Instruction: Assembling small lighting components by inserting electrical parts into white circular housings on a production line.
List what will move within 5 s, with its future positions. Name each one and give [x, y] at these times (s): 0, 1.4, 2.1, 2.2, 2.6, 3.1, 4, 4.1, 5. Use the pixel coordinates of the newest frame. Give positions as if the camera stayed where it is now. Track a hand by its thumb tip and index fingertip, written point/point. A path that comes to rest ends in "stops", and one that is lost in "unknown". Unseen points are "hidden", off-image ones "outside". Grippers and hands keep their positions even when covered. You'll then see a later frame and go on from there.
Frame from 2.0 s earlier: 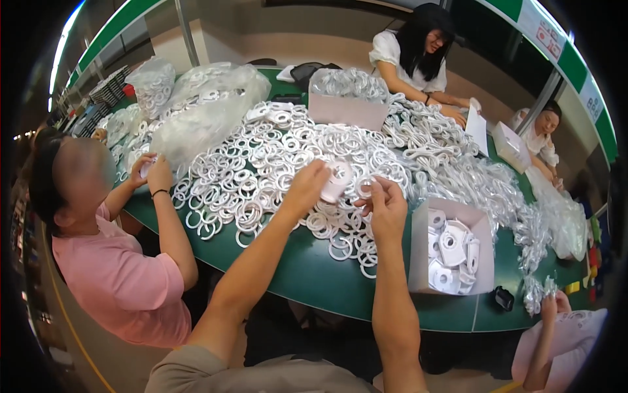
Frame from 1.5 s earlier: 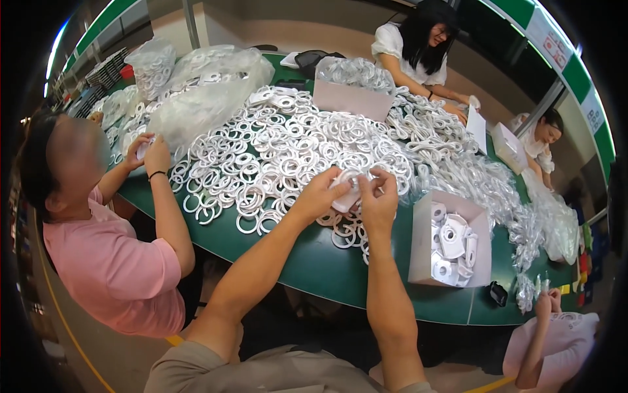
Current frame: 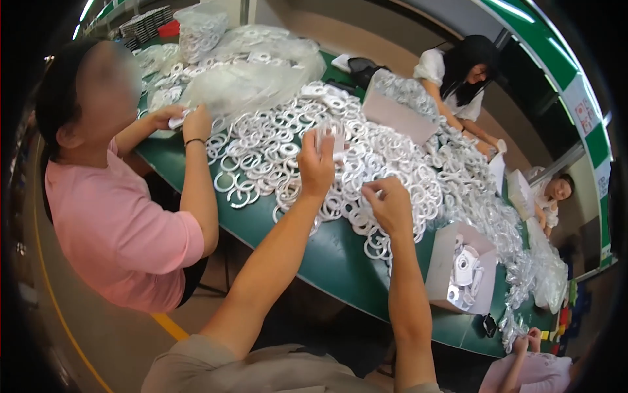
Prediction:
white plastic housing plate: [332, 143] [348, 185] [383, 192] [387, 197] [393, 195] [395, 210] [393, 211] [394, 213] [388, 217]
small clear plastic ring: hidden hidden [427, 201] [426, 203] [419, 209] [402, 211] [398, 205] [399, 207] [391, 215]
left hand: [329, 135]/[328, 132] [346, 175]/[346, 171] [383, 186]/[384, 173] [384, 191]/[385, 178] [384, 177]/[392, 178] [386, 189]/[394, 192] [391, 207]/[396, 198] [392, 209]/[396, 199] [389, 204]/[398, 200]
right hand: [362, 192]/[367, 189] [390, 248]/[406, 240] [429, 208]/[429, 199] [427, 206]/[428, 196] [429, 207]/[426, 203] [412, 210]/[409, 211] [392, 215]/[397, 215] [392, 215]/[398, 216] [405, 214]/[398, 217]

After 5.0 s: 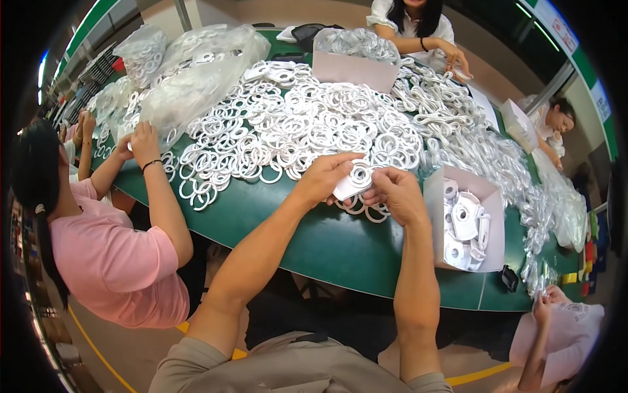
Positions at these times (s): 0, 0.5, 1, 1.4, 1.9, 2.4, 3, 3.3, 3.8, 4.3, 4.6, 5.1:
white plastic housing plate: [354, 180] [356, 176] [349, 172] [356, 184] [463, 215] [463, 215] hidden hidden hidden hidden hidden hidden
white plastic housing plate: hidden hidden hidden hidden hidden hidden [279, 70] [293, 89] [316, 122] [351, 162] [328, 140] [309, 128]
left hand: [352, 165]/[364, 158] [355, 168]/[362, 154] [349, 167]/[352, 163] [347, 172]/[353, 174] [289, 126]/[313, 126] [286, 125]/[306, 127] [280, 83]/[289, 89] [275, 77]/[274, 75] [316, 103]/[333, 103] [355, 152]/[360, 150] [327, 127]/[333, 128] [299, 116]/[310, 117]
right hand: [375, 171]/[369, 177] [368, 178]/[367, 176] [370, 166]/[370, 157] [371, 166]/[371, 174] [503, 201]/[500, 205] [389, 129]/[393, 126] [396, 145]/[401, 146] [376, 169]/[377, 165] [381, 157]/[375, 161] [369, 162]/[373, 169] [373, 163]/[377, 167] [336, 200]/[345, 198]

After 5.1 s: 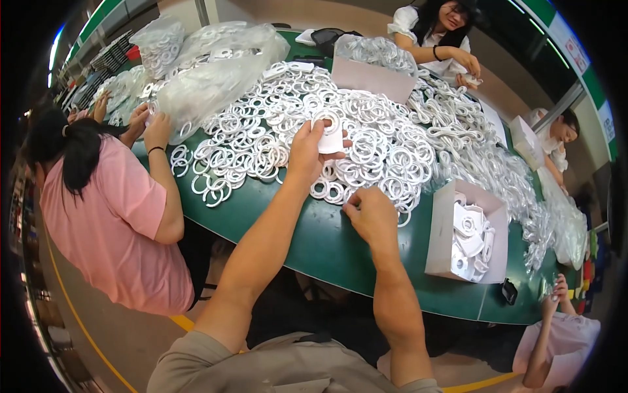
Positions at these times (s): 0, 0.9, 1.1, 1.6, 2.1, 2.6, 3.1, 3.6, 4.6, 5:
white plastic housing plate: [329, 133] [364, 166] [366, 167] [370, 178] [370, 182] [383, 179] [382, 178] [371, 179] [419, 207] hidden
small clear plastic ring: hidden [388, 185] [392, 182] [379, 174] [376, 178] [384, 177] [389, 176] [377, 174] hidden hidden
left hand: [319, 121]/[330, 122] [366, 153]/[370, 155] [363, 148]/[369, 152] [365, 149]/[378, 159] [374, 170]/[379, 165] [379, 183]/[390, 166] [383, 166]/[392, 160] [377, 181]/[380, 168] [336, 147]/[358, 158] [307, 124]/[331, 133]
right hand: [350, 206]/[358, 205] [397, 173]/[396, 170] [407, 169]/[405, 169] [394, 174]/[391, 177] [387, 178]/[390, 185] [369, 183]/[390, 188] [401, 180]/[394, 182] [391, 181]/[389, 181] [443, 195]/[437, 207] [439, 161]/[441, 159]

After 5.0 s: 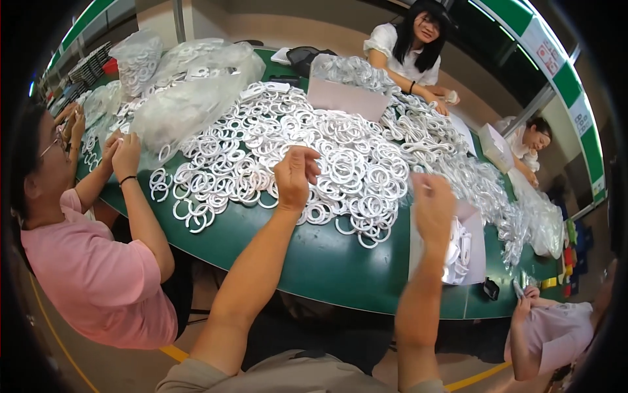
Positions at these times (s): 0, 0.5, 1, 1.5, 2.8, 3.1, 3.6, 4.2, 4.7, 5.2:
white plastic housing plate: hidden hidden hidden hidden [251, 92] [270, 111] [334, 167] [352, 174] [354, 182] [347, 195]
white plastic housing plate: hidden hidden hidden hidden [232, 109] [256, 141] [250, 160] stops
small clear plastic ring: hidden hidden [377, 183] [377, 188] [370, 184] [370, 181] [378, 180] [361, 173] [365, 177] [357, 188]
left hand: [295, 150]/[317, 157] [283, 105]/[281, 106] [271, 94]/[265, 90] [265, 93]/[270, 90] [252, 85]/[250, 84] [263, 102]/[258, 102] [326, 173]/[319, 145] [333, 182]/[337, 180] [346, 188]/[352, 175] [346, 185]/[345, 178]
right hand: [420, 180]/[421, 177] [365, 171]/[373, 171] [373, 184]/[379, 184] [373, 187]/[380, 185] [365, 184]/[371, 185] [365, 183]/[371, 183] [374, 182]/[379, 179] [369, 184]/[369, 175] [370, 184]/[373, 181] [366, 192]/[370, 189]

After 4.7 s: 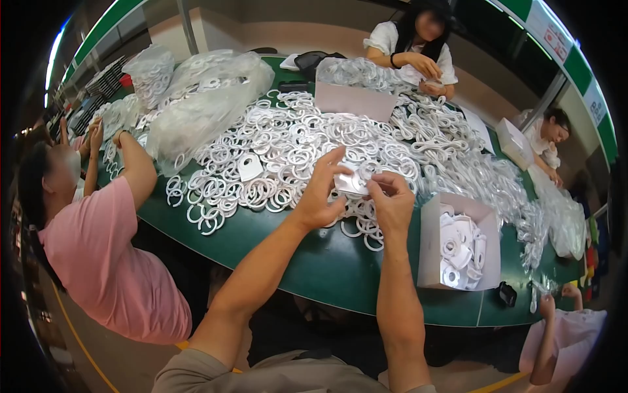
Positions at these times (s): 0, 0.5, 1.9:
white plastic housing plate: [353, 182] [349, 196] [307, 161]
small clear plastic ring: [366, 176] [359, 188] hidden
left hand: [344, 188]/[349, 174] [348, 186]/[348, 179] [299, 151]/[302, 149]
right hand: [371, 183]/[374, 180] [368, 191]/[372, 188] [336, 210]/[347, 206]

